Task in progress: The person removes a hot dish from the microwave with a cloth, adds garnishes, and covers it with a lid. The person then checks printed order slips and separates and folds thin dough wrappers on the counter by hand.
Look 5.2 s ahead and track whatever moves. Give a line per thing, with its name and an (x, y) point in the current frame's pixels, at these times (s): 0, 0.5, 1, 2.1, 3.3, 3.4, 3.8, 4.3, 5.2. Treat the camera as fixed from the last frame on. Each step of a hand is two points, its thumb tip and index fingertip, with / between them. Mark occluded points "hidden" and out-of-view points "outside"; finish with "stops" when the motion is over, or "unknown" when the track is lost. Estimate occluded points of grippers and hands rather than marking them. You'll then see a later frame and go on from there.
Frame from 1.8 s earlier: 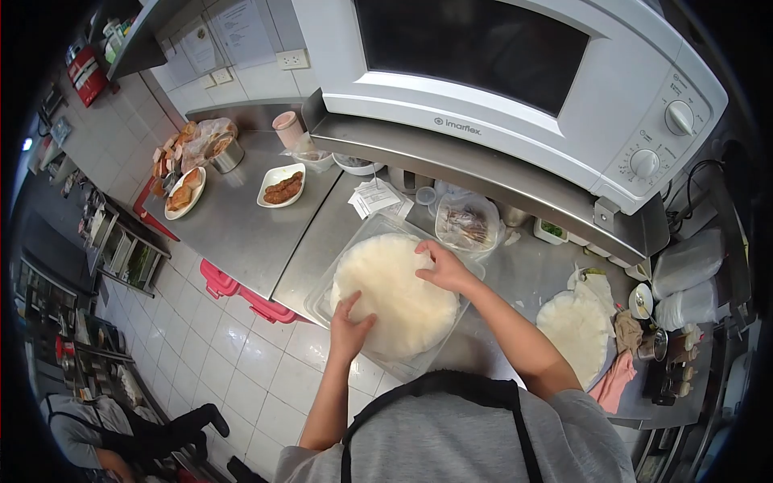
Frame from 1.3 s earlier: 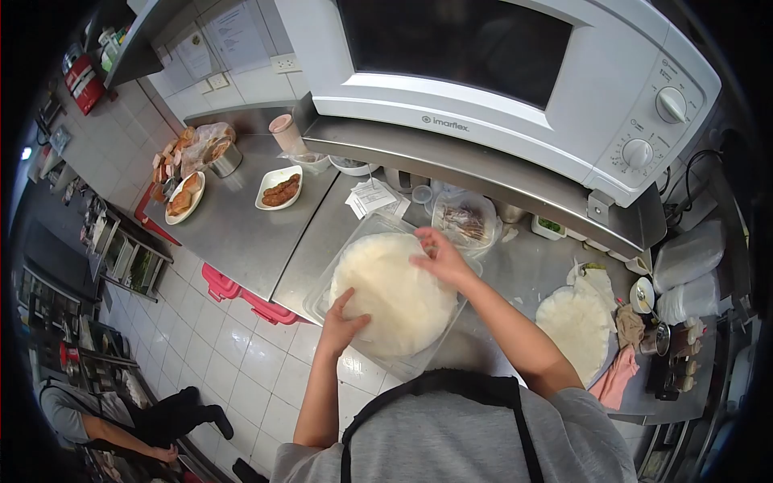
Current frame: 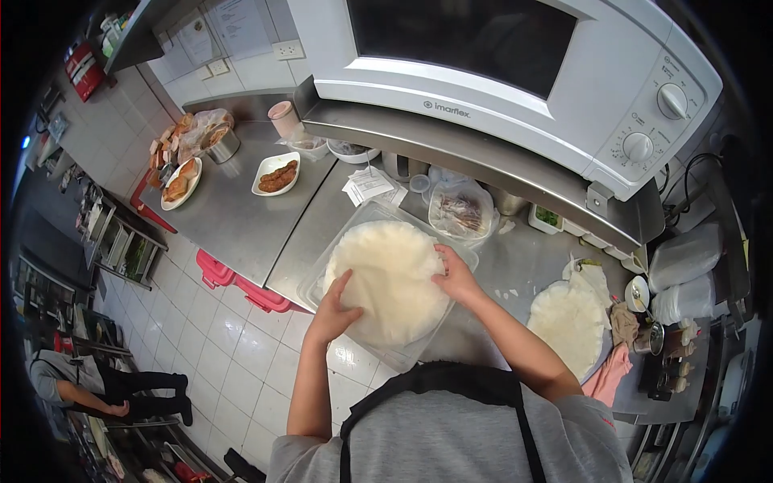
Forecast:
printed order slip: hidden hidden hidden hidden (693, 237) (689, 233) (697, 274) (691, 290) (678, 305)
printed order slip: hidden hidden hidden hidden (693, 237) (688, 233) (697, 271) (691, 289) (677, 305)
left hand: (361, 313)/(350, 273) (388, 263)/(382, 239) (406, 270)/(393, 242) (675, 329)/(680, 308) (691, 218)/(702, 218) (691, 223)/(696, 210) (705, 274)/(707, 257) (699, 297)/(698, 279) (686, 310)/(685, 296)
right hand: (430, 278)/(434, 250) (390, 279)/(396, 247) (496, 329)/(487, 291) unknown

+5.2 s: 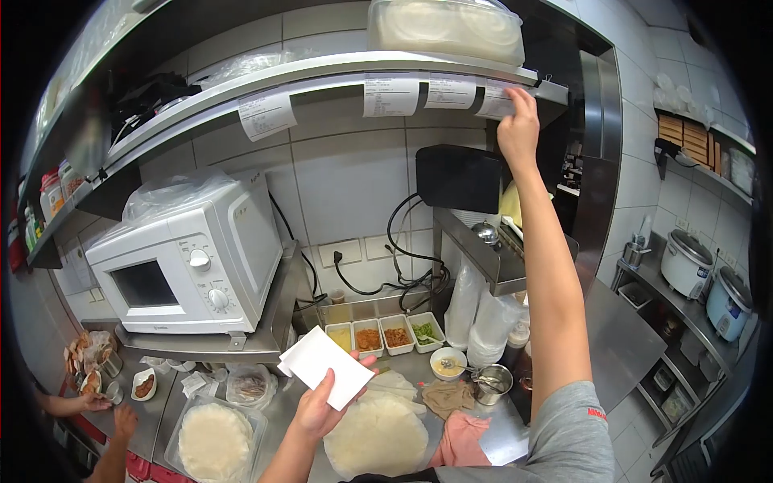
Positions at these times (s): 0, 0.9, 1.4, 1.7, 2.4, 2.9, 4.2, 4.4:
printed order slip: (326, 367) (343, 362) (357, 419) (323, 380) (299, 406) outside hidden hidden
printed order slip: (322, 368) (342, 362) (284, 369) (291, 399) (259, 446) outside hidden hidden
left hand: (331, 366)/(356, 352) (359, 407)/(308, 338) (288, 369)/(288, 352) (285, 390)/(300, 371) (241, 440)/(257, 422) outside unknown
right hand: (513, 113)/(506, 88) (373, 368)/(362, 364) (367, 409)/(365, 407) (339, 377)/(333, 363) (312, 400)/(305, 401) outside unknown

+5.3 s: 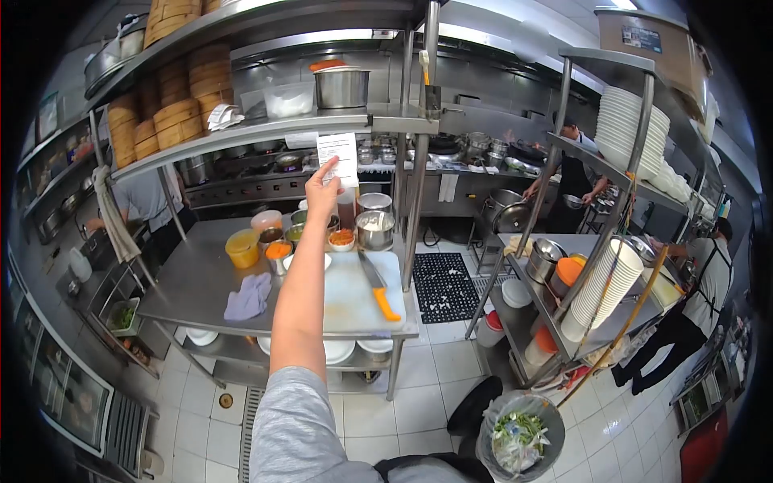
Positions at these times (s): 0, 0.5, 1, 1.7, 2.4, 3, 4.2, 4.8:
printed order slip: (369, 248) (336, 147) hidden hidden hidden hidden hidden hidden
printed order slip: hidden hidden (533, 466) (662, 397) (613, 402) hidden hidden hidden

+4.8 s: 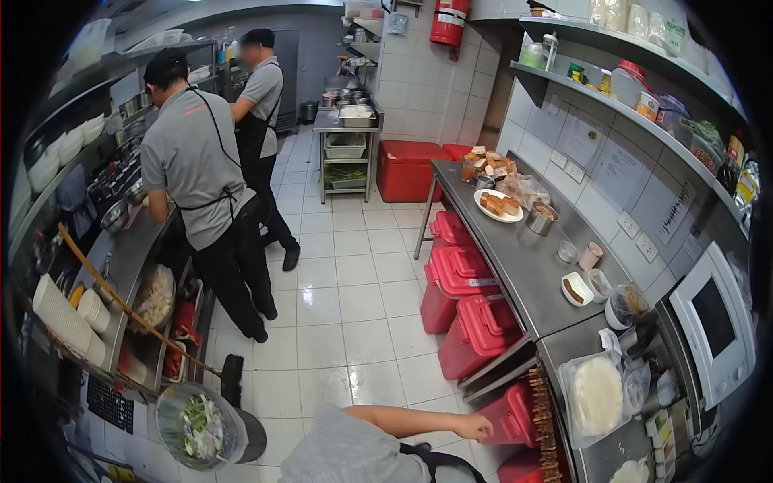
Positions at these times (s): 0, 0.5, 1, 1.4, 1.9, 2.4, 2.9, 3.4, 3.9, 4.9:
thin stack of round dough wrappers: (630, 475) (630, 475) (630, 475) outside (645, 481) (629, 474) (629, 471) (631, 471) (628, 470) (640, 479)

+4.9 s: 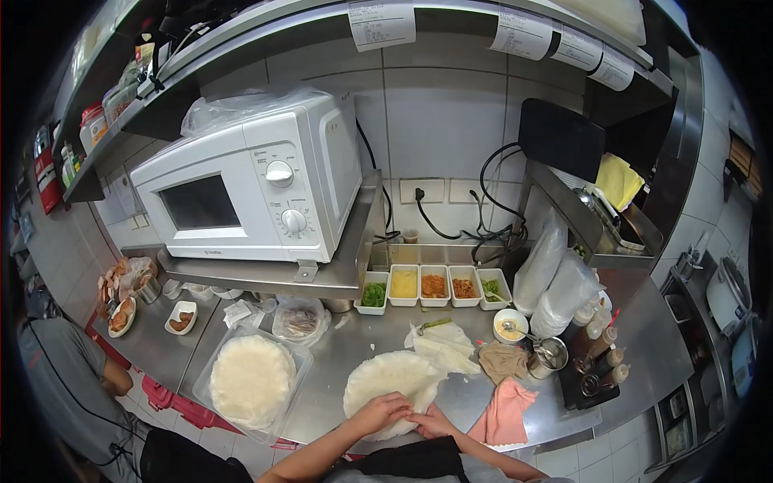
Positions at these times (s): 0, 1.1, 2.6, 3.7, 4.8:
left hand: (407, 412)/(408, 409) (411, 402)/(409, 394) (408, 400)/(410, 392) (406, 390)/(402, 388) (402, 387)/(401, 386)
right hand: (405, 417)/(406, 396) (401, 415)/(406, 388) (404, 409)/(411, 388) (399, 409)/(410, 389) (404, 396)/(415, 381)

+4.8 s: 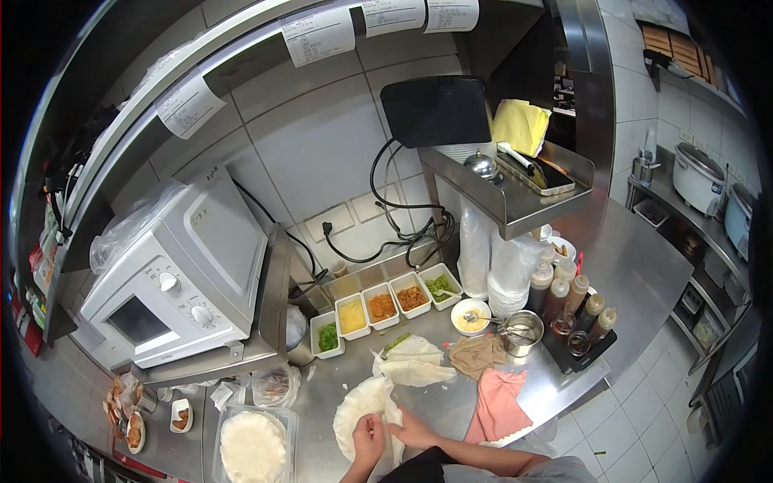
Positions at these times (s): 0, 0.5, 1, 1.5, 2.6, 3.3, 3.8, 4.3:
thin stack of round dough wrappers: (367, 419) (367, 423) (370, 428) (369, 431) (374, 426) (382, 418) (388, 414) (408, 413)
torn piece of dough wrapper: hidden hidden hidden hidden (387, 423) (371, 424) (349, 429) (325, 415)
left hand: (379, 418)/(379, 417) (368, 417)/(371, 420) (371, 422)/(376, 419) (355, 419)/(361, 420) (381, 423)/(379, 421) (354, 410)/(352, 412) (316, 414)/(314, 416) (301, 395)/(298, 395)
right hand: (385, 426)/(393, 406) (383, 427)/(385, 405) (376, 435)/(369, 418) (369, 438)/(361, 423) (412, 430)/(398, 414) (418, 418)/(405, 398) (428, 417)/(418, 394) (451, 415)/(440, 387)

